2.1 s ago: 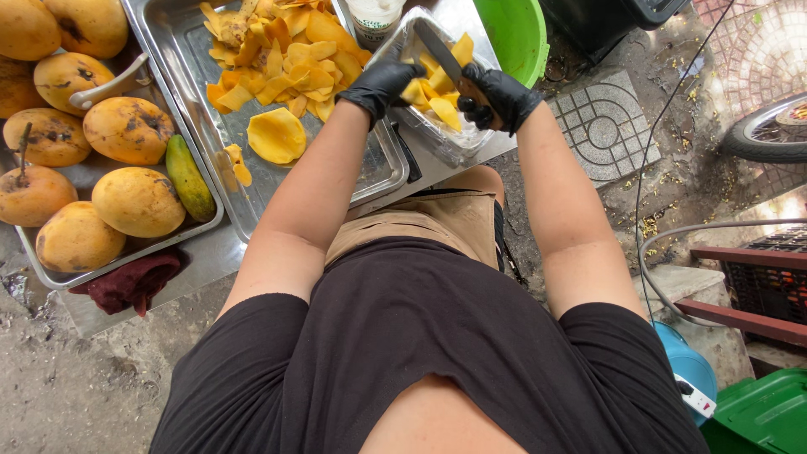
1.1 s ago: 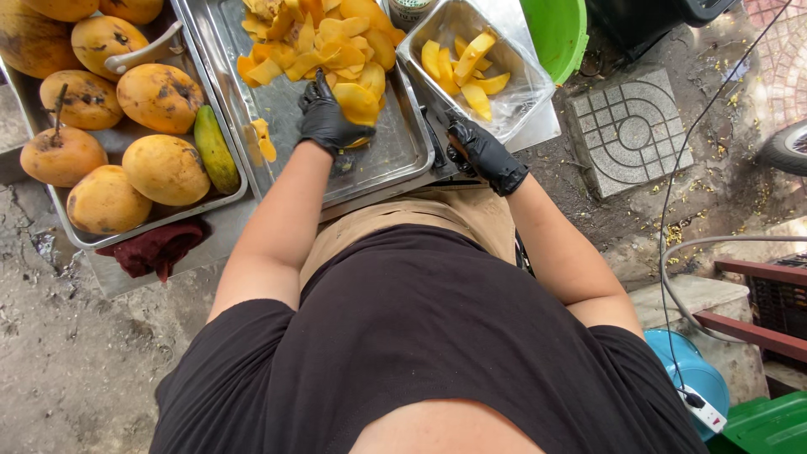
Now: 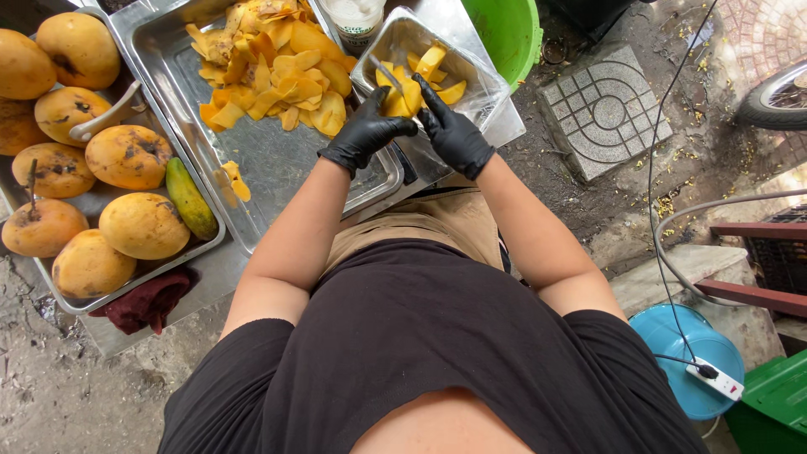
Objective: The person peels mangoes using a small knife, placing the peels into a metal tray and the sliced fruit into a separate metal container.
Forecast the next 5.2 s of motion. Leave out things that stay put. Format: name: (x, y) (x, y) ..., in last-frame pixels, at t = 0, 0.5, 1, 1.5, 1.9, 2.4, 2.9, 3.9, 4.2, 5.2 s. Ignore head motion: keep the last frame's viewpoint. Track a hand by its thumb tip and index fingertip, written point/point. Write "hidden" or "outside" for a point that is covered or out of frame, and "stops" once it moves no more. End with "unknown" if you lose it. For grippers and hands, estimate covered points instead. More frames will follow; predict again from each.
small knife with wooden handle: (398, 86) (420, 128) (394, 83) (416, 94) (413, 96) (407, 93) (429, 89) (430, 99) (440, 106) (415, 83)
peeled mango piece: (401, 100) (388, 88) (397, 94) (396, 104) (398, 104) (397, 110) (391, 105) (392, 97) (358, 76) (403, 102)
left hand: (414, 128)/(396, 92) (399, 119)/(385, 73) (407, 118)/(392, 81) (408, 115)/(409, 97) (406, 116)/(413, 108) (399, 107)/(408, 111) (377, 98)/(404, 92) (360, 80)/(382, 71) (324, 63)/(356, 50) (393, 89)/(405, 88)
right hand: (420, 113)/(418, 74) (431, 137)/(438, 90) (422, 120)/(422, 77) (424, 114)/(418, 78) (427, 111)/(421, 81) (425, 110)/(420, 88) (448, 95)/(423, 112) (440, 99)/(421, 114) (452, 102)/(437, 119) (430, 98)/(428, 91)

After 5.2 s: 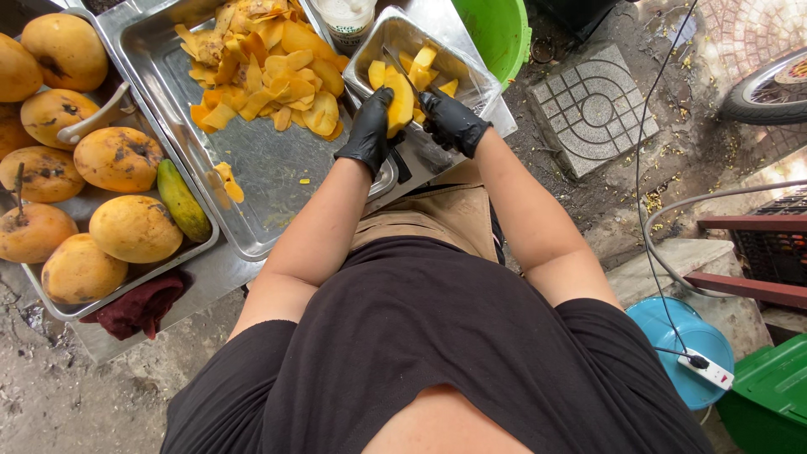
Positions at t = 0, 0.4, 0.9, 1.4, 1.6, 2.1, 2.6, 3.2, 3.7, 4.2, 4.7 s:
small knife with wooden handle: (409, 81) (403, 121) (391, 82) (420, 85) (437, 97) (488, 132) (369, 126) (382, 127) (375, 136) (228, 146) (289, 88)
peeled mango piece: (397, 100) (380, 78) (402, 93) (401, 96) (404, 84) hidden hidden hidden hidden hidden hidden
orange mango with long stem: (33, 233) (33, 233) (33, 233) (33, 233) (33, 233) (33, 233) (33, 233) outside outside (110, 186) (166, 169)
left hand: (387, 86)/(399, 85) (365, 72)/(379, 68) (387, 76)/(400, 74) (393, 82)/(400, 82) (381, 69)/(397, 67) (203, 147)/(158, 124) (173, 227)/(93, 204) (51, 247)/outside outside (97, 199)/(153, 144) (200, 162)/(176, 131)
right hand: (424, 96)/(421, 89) (422, 145)/(429, 101) (415, 115)/(415, 77) (418, 95)/(421, 71) (439, 99)/(447, 72) (493, 145)/(484, 129) (380, 149)/(372, 123) (399, 156)/(395, 130) (386, 160)/(382, 152) (224, 204)/(206, 117) (288, 144)/(292, 98)

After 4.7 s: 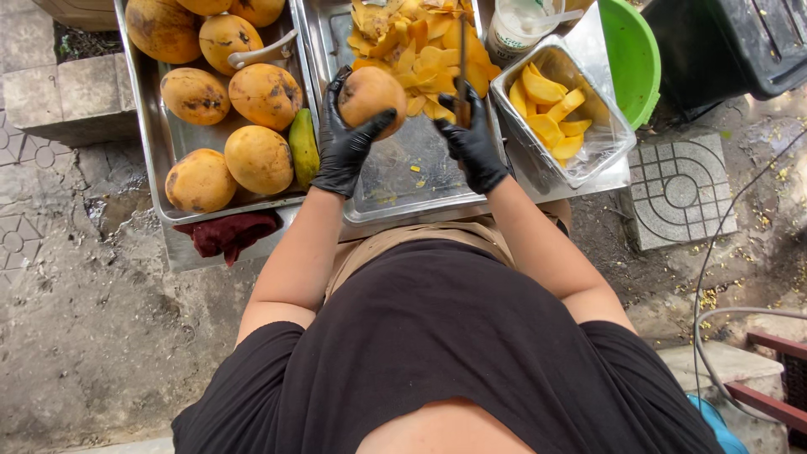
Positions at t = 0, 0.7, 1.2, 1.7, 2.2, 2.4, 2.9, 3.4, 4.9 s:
small knife with wooden handle: (462, 73) (414, 130) (412, 138) (422, 157) (403, 86) (399, 46) (427, 41) (441, 99) (407, 151)
orange mango with long stem: (372, 102) (385, 130) (387, 132) (387, 132) (388, 151) (389, 150) (389, 146) (387, 135) (392, 133)
round mango end slice: hidden hidden hidden (419, 132) (419, 132) (419, 132) (413, 91) (376, 76) hidden
left hand: (381, 107)/(359, 74) (401, 160)/(361, 99) (404, 163)/(363, 105) (407, 161)/(359, 106) (406, 182)/(381, 122) (413, 184)/(380, 123) (404, 180)/(390, 124) (403, 162)/(368, 105) (416, 154)/(383, 123)
right hand: (438, 121)/(457, 82) (432, 162)/(439, 153) (429, 166)/(437, 159) (429, 171)/(436, 165) (415, 118)/(425, 100) (413, 83)/(420, 67) (420, 83)/(440, 59) (449, 122)/(451, 118) (435, 177)/(433, 148)

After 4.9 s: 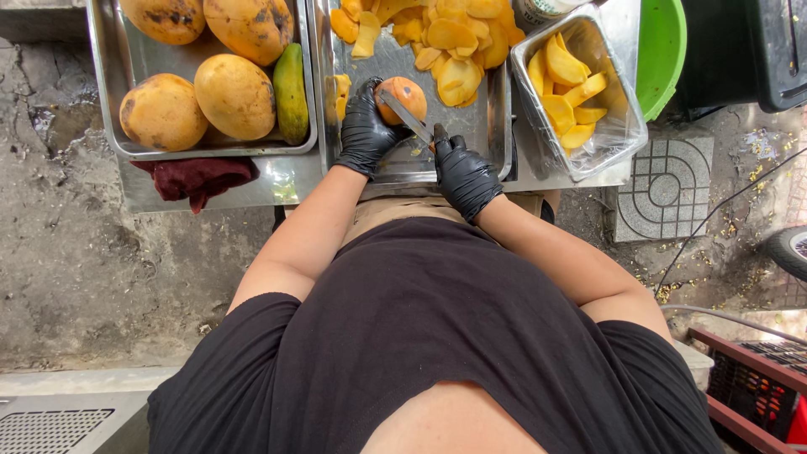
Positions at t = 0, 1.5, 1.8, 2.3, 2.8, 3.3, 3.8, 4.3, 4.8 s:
small knife with wooden handle: (412, 122) (427, 109) (433, 110) (433, 113) (419, 115) (415, 93) (433, 129) (430, 125) (432, 112)
orange mango with long stem: (400, 101) (407, 103) (404, 104) (401, 111) (405, 99) (399, 96) (401, 99) (394, 93) (388, 88)
left hand: (421, 128)/(389, 85) (419, 132)/(391, 77) (418, 133)/(393, 79) (407, 138)/(398, 73) (425, 129)/(387, 70) (420, 127)/(387, 68) (420, 127)/(384, 66) (416, 123)/(377, 66) (397, 119)/(381, 51)
right hand: (439, 156)/(442, 123) (448, 142)/(448, 130) (445, 135)/(446, 125) (441, 137)/(430, 136) (437, 140)/(444, 127) (429, 111)/(439, 114) (438, 120)/(436, 130) (437, 120)/(424, 148) (448, 122)/(439, 146)

